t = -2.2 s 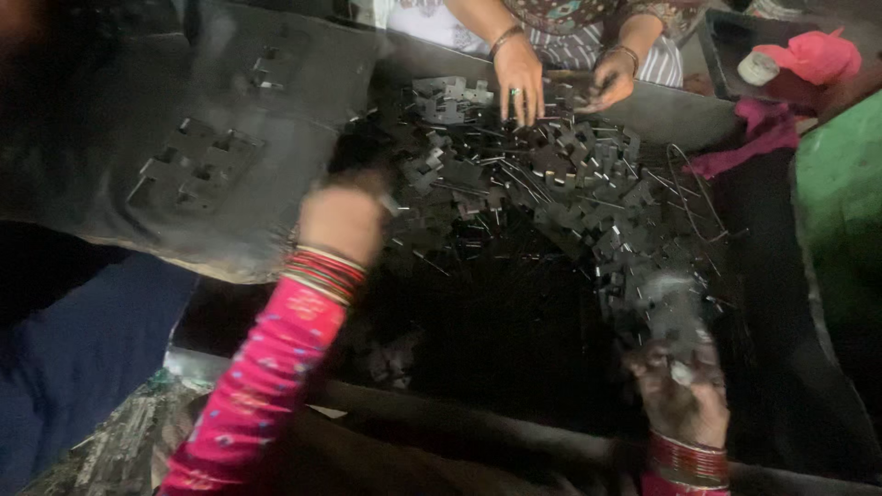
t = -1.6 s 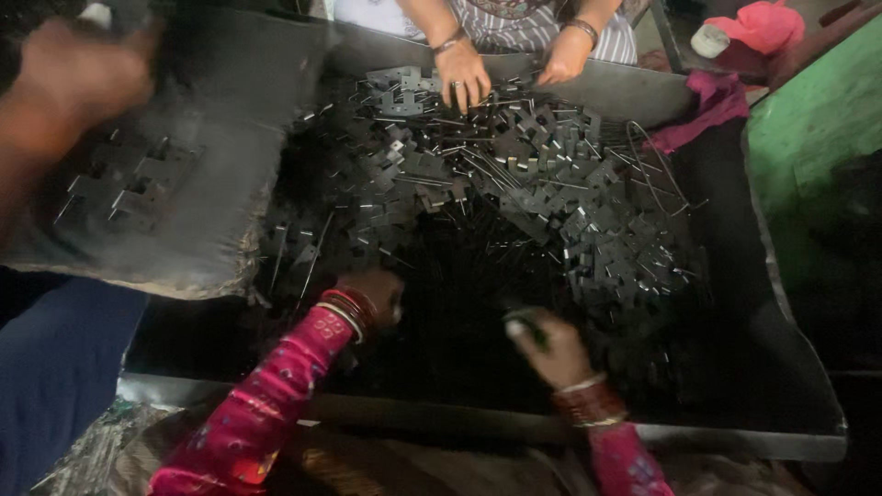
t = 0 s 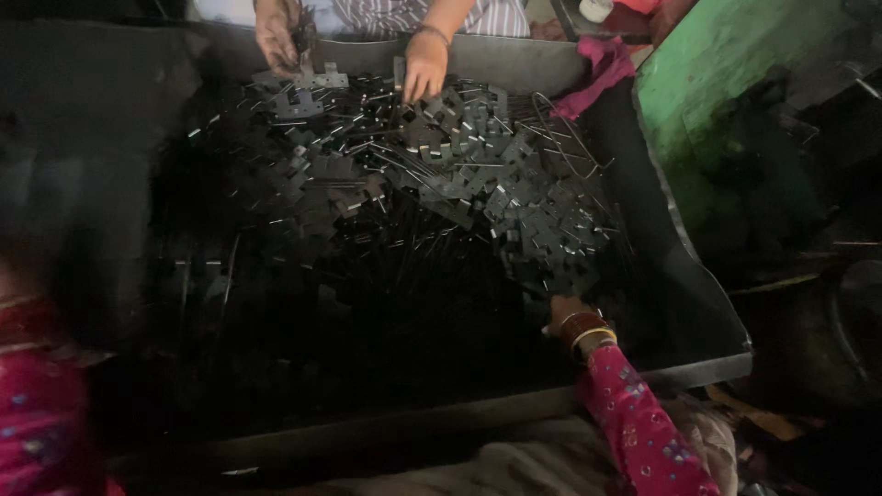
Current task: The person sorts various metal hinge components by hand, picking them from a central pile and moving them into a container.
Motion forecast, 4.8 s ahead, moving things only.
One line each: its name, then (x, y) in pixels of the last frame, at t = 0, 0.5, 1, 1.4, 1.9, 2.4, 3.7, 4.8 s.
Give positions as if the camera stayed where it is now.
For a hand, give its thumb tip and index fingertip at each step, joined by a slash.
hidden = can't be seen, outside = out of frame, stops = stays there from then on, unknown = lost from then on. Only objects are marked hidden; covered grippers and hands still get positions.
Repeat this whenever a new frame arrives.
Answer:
notched steel hinge leaf: hidden (530, 275) (496, 288) (467, 282) (442, 336) (182, 198) outside outside
notched steel hinge leaf: hidden hidden (389, 314) (318, 236) (431, 342) (173, 199) outside outside
shiny steel hinge leaf: hidden hidden hidden hidden hidden hidden (354, 299) (400, 296)
right hand: (546, 329)/(559, 311) (562, 292)/(556, 263) (481, 294)/(484, 285) (457, 298)/(461, 283) (450, 317)/(439, 309) (522, 321)/(530, 299) (435, 359)/(434, 341) (542, 309)/(545, 294)

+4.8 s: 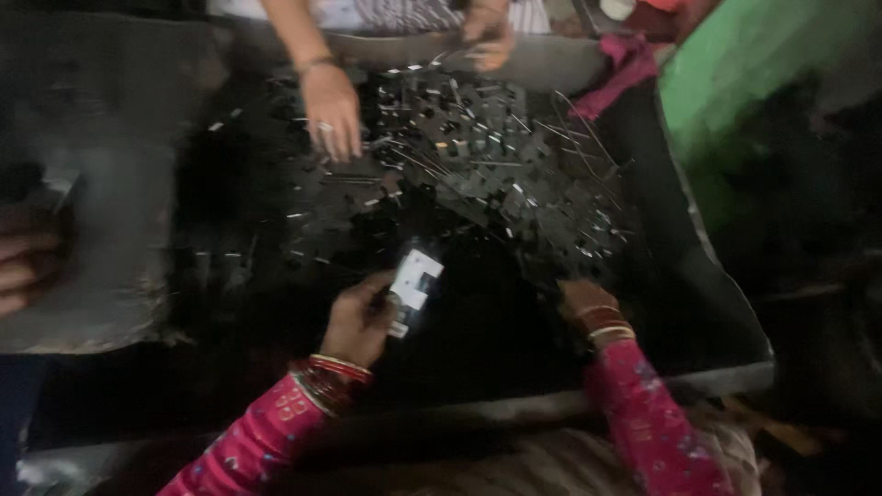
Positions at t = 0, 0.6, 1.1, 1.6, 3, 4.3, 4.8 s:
shiny steel hinge leaf: (412, 289) (16, 162) (29, 206) (29, 206) hidden hidden hidden
notched steel hinge leaf: hidden (529, 290) (581, 276) (425, 323) (443, 316) (16, 210) (16, 210)
notched steel hinge leaf: hidden hidden hidden hidden hidden (578, 288) (390, 303)
left hand: (392, 304)/(399, 273) (61, 202)/(30, 154) (308, 309)/(300, 303) (310, 313)/(304, 301) (437, 334)/(435, 297) (277, 269)/(274, 266) (319, 278)/(310, 273)
right hand: (554, 305)/(558, 290) (576, 279)/(579, 266) (624, 290)/(629, 267) (429, 324)/(441, 313) (449, 292)/(434, 296) (571, 287)/(554, 261) (409, 314)/(401, 299)

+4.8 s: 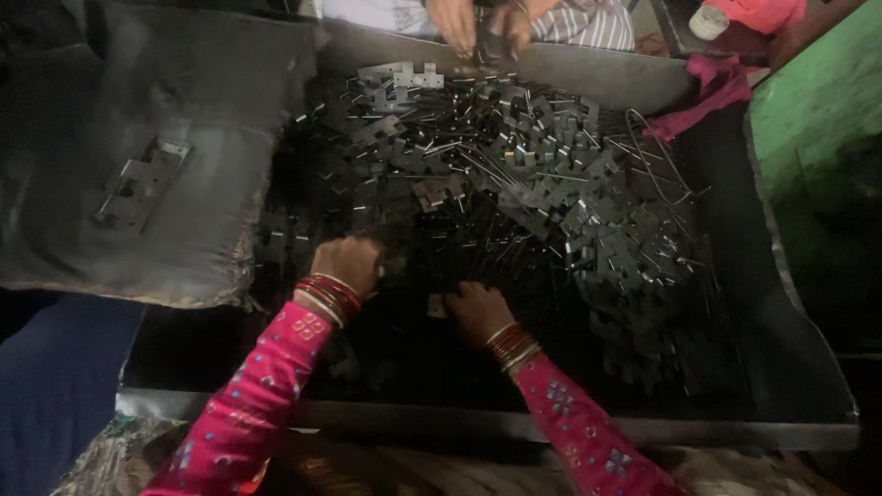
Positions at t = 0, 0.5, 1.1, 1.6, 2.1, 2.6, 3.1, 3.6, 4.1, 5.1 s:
notched steel hinge leaf: (441, 304) (521, 311) hidden hidden hidden hidden hidden hidden hidden hidden
shiny steel hinge leaf: (386, 262) (443, 272) hidden hidden (166, 177) (166, 177) (166, 177) hidden hidden hidden
shiny steel hinge leaf: hidden hidden hidden hidden (472, 274) (427, 220) (473, 312) (389, 238) (171, 150) hidden
dark steel hinge leaf: hidden hidden hidden hidden (614, 285) (569, 277) (481, 311) (397, 238) (183, 153) hidden
dark steel hinge leaf: hidden hidden hidden hidden hidden hidden hidden hidden (617, 256) (525, 290)
left hand: (380, 272)/(372, 266) (430, 268)/(430, 250) (254, 208)/(233, 186) (378, 246)/(376, 211) (452, 284)/(452, 265) (404, 251)/(416, 218) (478, 337)/(477, 296) (388, 261)/(400, 234) (213, 192)/(173, 154) (395, 240)/(402, 239)
right hand: (459, 318)/(453, 302) (532, 297)/(502, 293) (589, 304)/(614, 307) (653, 298)/(679, 311) (629, 260)/(622, 263) (578, 266)/(577, 263) (492, 301)/(490, 286) (597, 272)/(619, 250) (594, 275)/(613, 270) (517, 306)/(521, 295)

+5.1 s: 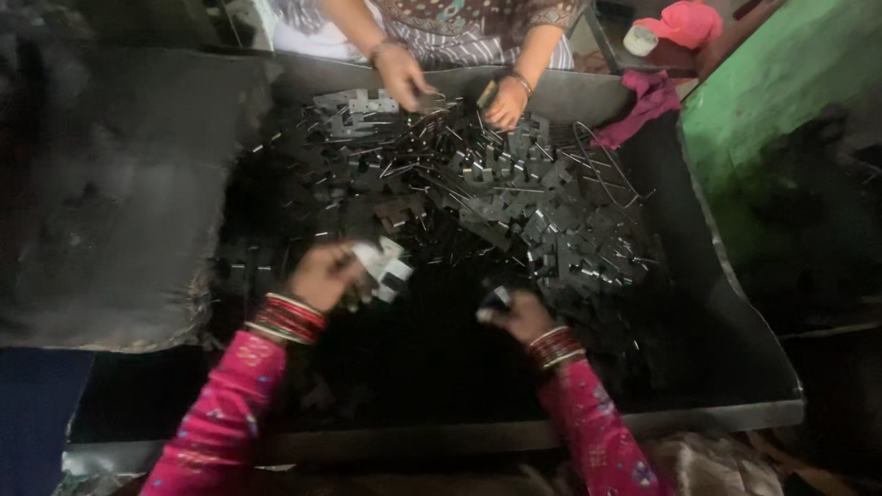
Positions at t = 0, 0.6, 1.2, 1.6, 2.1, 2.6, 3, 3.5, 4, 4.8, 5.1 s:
shiny steel hinge leaf: (384, 267) (432, 323) (333, 208) (128, 183) (114, 196) hidden hidden hidden hidden hidden hidden
dark steel hinge leaf: (496, 300) (449, 316) (341, 205) (136, 186) (126, 198) hidden hidden hidden hidden hidden hidden
notched steel hinge leaf: hidden hidden (581, 272) (582, 276) (615, 299) (424, 331) (418, 337) (484, 299) (455, 300) (51, 233) hidden
shiny steel hinge leaf: hidden hidden hidden hidden hidden hidden hidden (375, 305) (426, 298) (28, 225) hidden
left hand: (361, 259)/(369, 257) (440, 336)/(431, 306) (308, 247)/(309, 227) (126, 208)/(92, 190) (389, 389)/(387, 387) (373, 371)/(368, 371) (372, 376)/(368, 376) (367, 301)/(372, 281) (425, 330)/(421, 292) (191, 207)/(155, 188) (300, 246)/(297, 216)
right hand: (488, 316)/(492, 305) (465, 293)/(453, 290) (567, 280)/(585, 266) (613, 268)/(619, 270) (662, 283)/(633, 278) (438, 347)/(431, 335) (448, 358)/(433, 334) (469, 310)/(472, 296) (472, 303)/(456, 298) (323, 352)/(333, 341) (246, 339)/(271, 321)

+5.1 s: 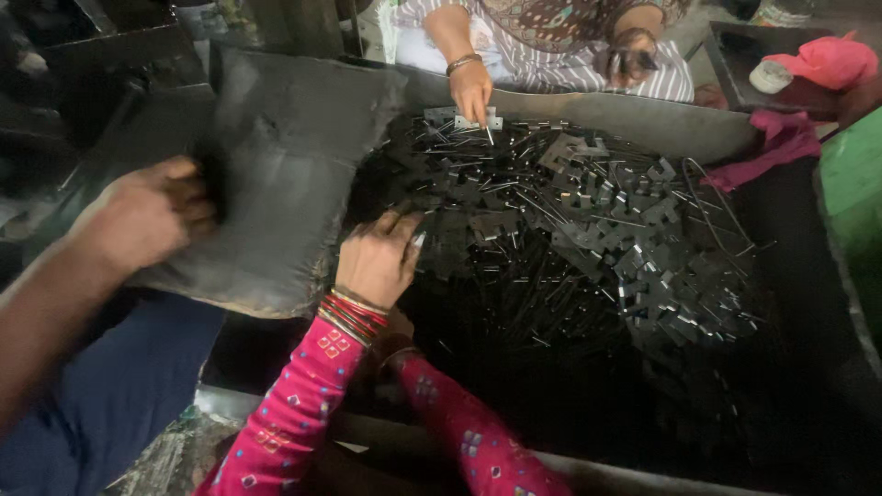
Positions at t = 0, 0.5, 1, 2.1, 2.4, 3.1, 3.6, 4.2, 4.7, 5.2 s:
metal tongs: (386, 276) (380, 274) (375, 273) (400, 283) (429, 304) (502, 357) (570, 350) (510, 276) (580, 320) (642, 359)
left hand: (413, 240)/(416, 213) (405, 231)/(411, 206) (372, 213)/(380, 183) (387, 222)/(391, 202) (383, 223)/(387, 207) (407, 244)/(410, 230) (442, 321)/(431, 310) (462, 318)/(461, 331) (677, 390)/(696, 370) (573, 377)/(602, 368)
right hand: (341, 318)/(362, 305) (407, 287)/(419, 265) (427, 287)/(427, 263) (471, 296)/(460, 266) (412, 303)/(399, 277) (584, 372)/(552, 323) (605, 426)/(605, 366) (586, 381)/(597, 393) outside outside

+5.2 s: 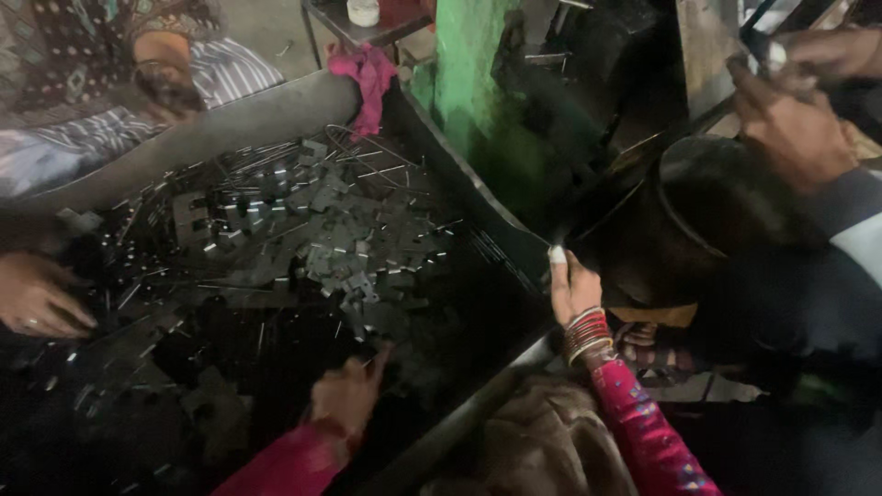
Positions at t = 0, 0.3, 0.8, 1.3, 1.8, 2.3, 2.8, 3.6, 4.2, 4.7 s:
metal tongs: (361, 351) (286, 427) (390, 268) (360, 266) (273, 414) (184, 380) (60, 461) outside stops
shiny steel hinge leaf: hidden hidden hidden hidden hidden hidden hidden (176, 433) (150, 438) (89, 439)
dark steel hinge leaf: hidden hidden hidden hidden hidden hidden hidden hidden (281, 382) (318, 353)
left hand: (361, 384)/(379, 355) (223, 471)/(261, 408) (352, 311)/(358, 268) (345, 314)/(352, 280) (204, 468)/(234, 410) (176, 446)/(152, 425) (111, 487)/(61, 490) (141, 453)/(153, 435) (138, 448)/(128, 425) (74, 457)/(76, 436)
right hand: (557, 251)/(561, 248) (547, 251)/(554, 252) (541, 257)/(555, 252) (542, 258)/(553, 255) (533, 258)/(550, 251) (531, 248)/(549, 238) (337, 347)/(334, 311) (284, 406)/(280, 387) (297, 387)/(287, 383) (311, 331)/(297, 336)

